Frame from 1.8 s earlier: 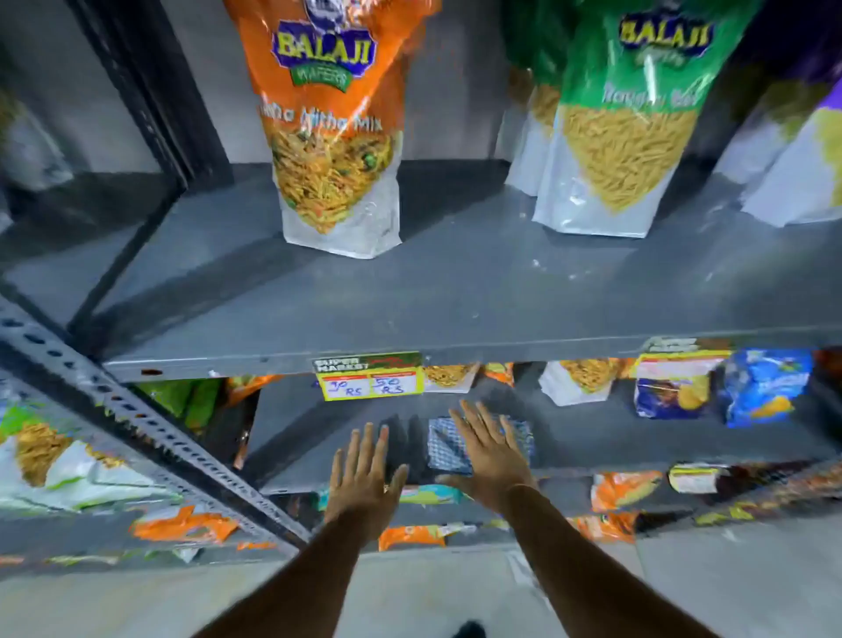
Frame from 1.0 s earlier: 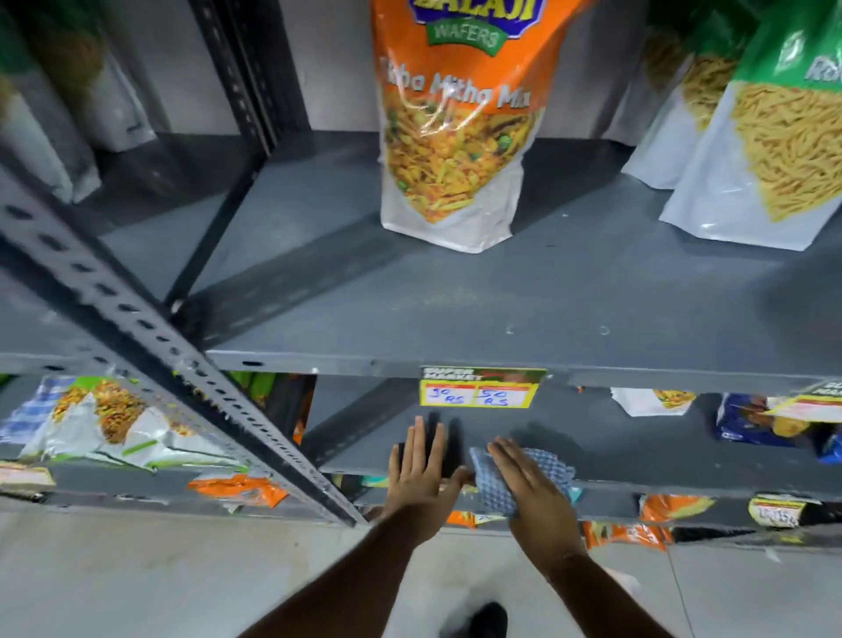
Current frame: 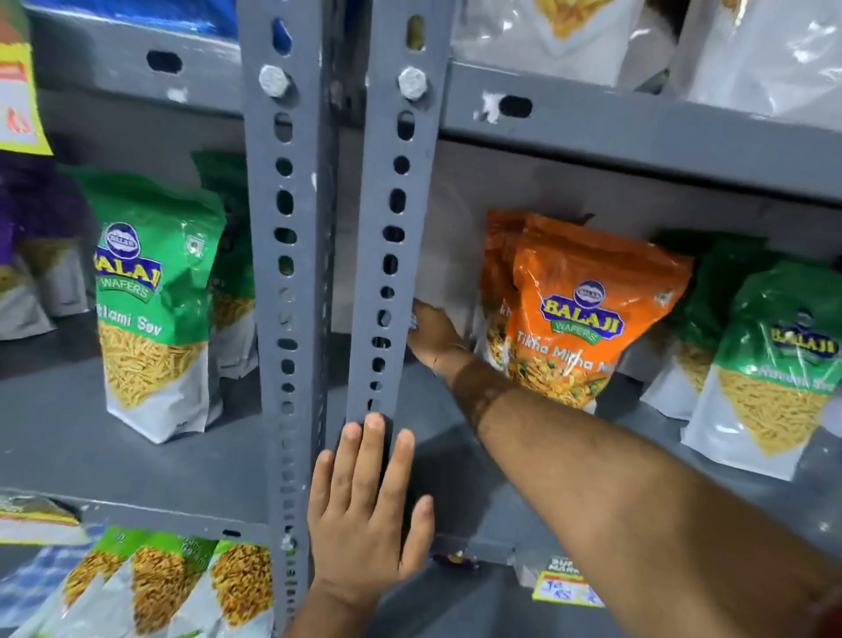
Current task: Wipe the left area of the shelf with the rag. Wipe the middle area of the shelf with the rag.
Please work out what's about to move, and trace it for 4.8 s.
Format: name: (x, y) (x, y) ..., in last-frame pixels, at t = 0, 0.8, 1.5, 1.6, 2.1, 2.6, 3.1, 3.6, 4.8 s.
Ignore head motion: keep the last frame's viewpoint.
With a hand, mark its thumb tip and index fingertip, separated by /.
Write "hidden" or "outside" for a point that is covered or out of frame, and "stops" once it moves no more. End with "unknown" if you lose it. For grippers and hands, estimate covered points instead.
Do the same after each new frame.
blue checkered rag: (414, 320) (438, 367) (435, 375) (435, 379) (459, 478) (472, 439) (559, 608) (781, 494) (643, 400)
left hand: (421, 487)/(403, 421) (423, 487)/(420, 422) (427, 499)/(421, 425) (424, 498)/(420, 426) (425, 517)/(412, 436) (423, 512)/(412, 433) (415, 503)/(409, 427) (524, 482)/(488, 416) (512, 488)/(476, 438)
right hand: (413, 332)/(403, 324) (388, 383)/(383, 357) (388, 393)/(380, 361) (383, 398)/(378, 364) (418, 527)/(388, 462) (475, 461)/(442, 413) (572, 633)/(522, 551) (761, 495)/(742, 461) (591, 399)/(580, 394)

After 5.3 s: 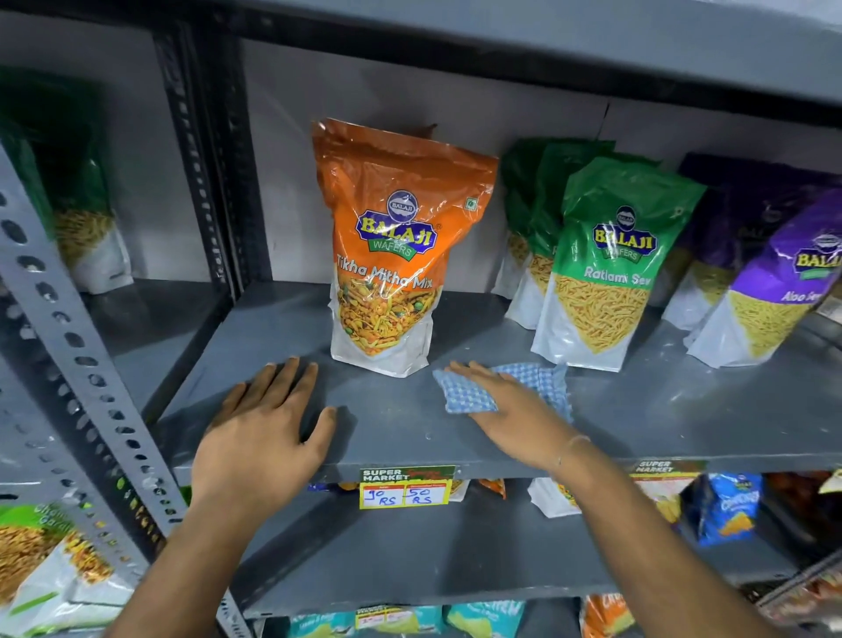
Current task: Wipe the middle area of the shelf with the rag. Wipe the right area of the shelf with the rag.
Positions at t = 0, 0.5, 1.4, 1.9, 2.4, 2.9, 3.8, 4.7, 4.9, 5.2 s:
blue checkered rag: (507, 388) (506, 386) (432, 387) (435, 523) (580, 421) (708, 318) (666, 317) (721, 414) (705, 368) (728, 412)
left hand: (328, 409)/(307, 368) (315, 411)/(303, 376) (297, 409)/(306, 369) (292, 406)/(307, 366) (345, 411)/(339, 367) (525, 419)/(499, 373) (524, 417)/(516, 365) (521, 417)/(502, 369) stops
right hand: (477, 412)/(450, 368) (454, 385)/(457, 355) (436, 411)/(413, 366) (442, 557)/(378, 507) (597, 430)/(576, 417) (712, 332)/(700, 316) (614, 320)/(609, 323) (686, 426)/(665, 395) (687, 374)/(676, 349) (666, 400)/(663, 372)

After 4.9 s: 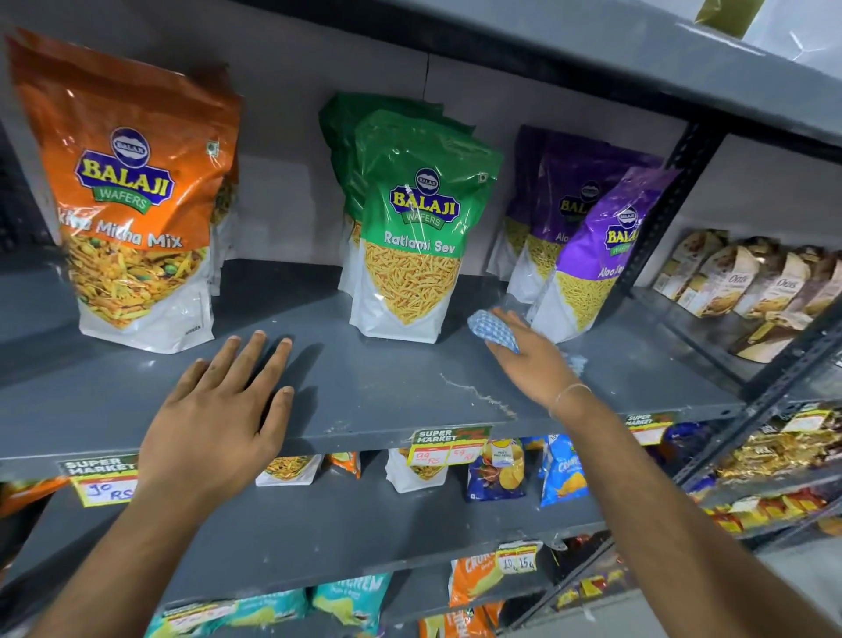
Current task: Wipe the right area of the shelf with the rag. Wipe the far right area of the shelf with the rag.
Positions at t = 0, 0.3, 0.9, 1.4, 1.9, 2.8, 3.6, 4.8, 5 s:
blue checkered rag: (507, 335) (520, 377) (401, 408) (428, 374) (361, 397) (430, 366) (655, 270) (675, 359) (649, 322)
left hand: (281, 390)/(279, 341) (278, 390)/(279, 343) (270, 394)/(273, 346) (267, 389)/(269, 339) (260, 382)/(262, 335) (269, 379)/(276, 336) (536, 384)/(506, 342) (525, 386)/(498, 351) (525, 385)/(497, 354)
right hand: (487, 342)/(486, 318) (464, 368)/(472, 341) (351, 423)/(347, 378) (380, 372)/(380, 369) (343, 435)/(305, 396) (438, 377)/(426, 355) (658, 276)/(647, 267) (644, 367)/(630, 343) (653, 331)/(641, 324)

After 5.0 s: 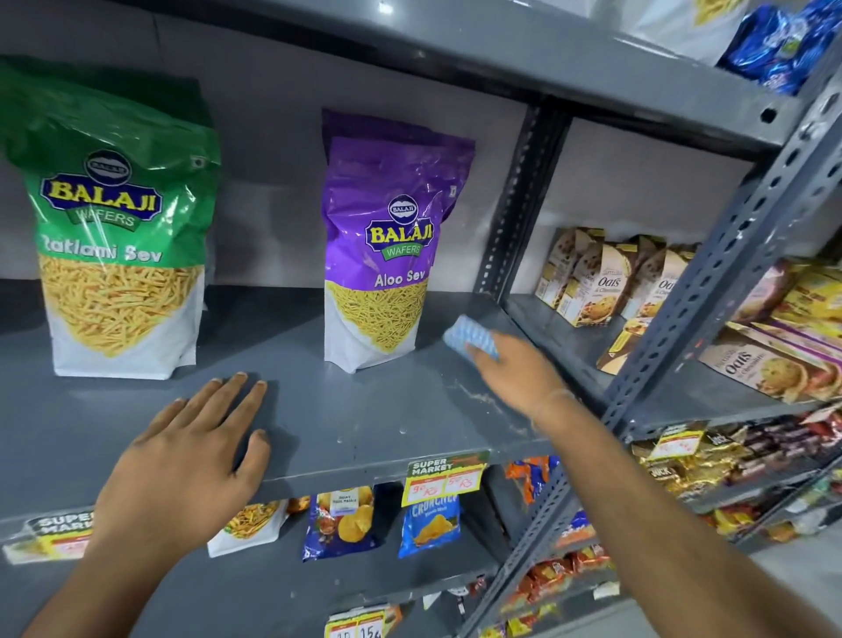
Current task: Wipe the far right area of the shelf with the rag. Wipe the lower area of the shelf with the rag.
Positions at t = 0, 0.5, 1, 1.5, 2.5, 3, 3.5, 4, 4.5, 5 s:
blue checkered rag: (472, 338) (514, 365) (459, 417) (536, 386) (459, 350) (390, 412) (362, 401) (336, 517) (337, 610) (114, 636)
left hand: (256, 433)/(254, 389) (254, 436)/(252, 390) (253, 438)/(250, 393) (254, 436)/(250, 392) (254, 433)/(252, 384) (247, 433)/(250, 385) (249, 432)/(252, 382) (247, 433)/(252, 384) (245, 432)/(254, 387) outside
right hand: (471, 349)/(469, 339) (478, 357)/(477, 349) (403, 405)/(400, 381) (507, 381)/(505, 373) (453, 377)/(445, 362) (343, 424)/(332, 387) (357, 423)/(325, 388) (342, 506)/(314, 488) (297, 564)/(284, 565) (75, 626)/(70, 614)

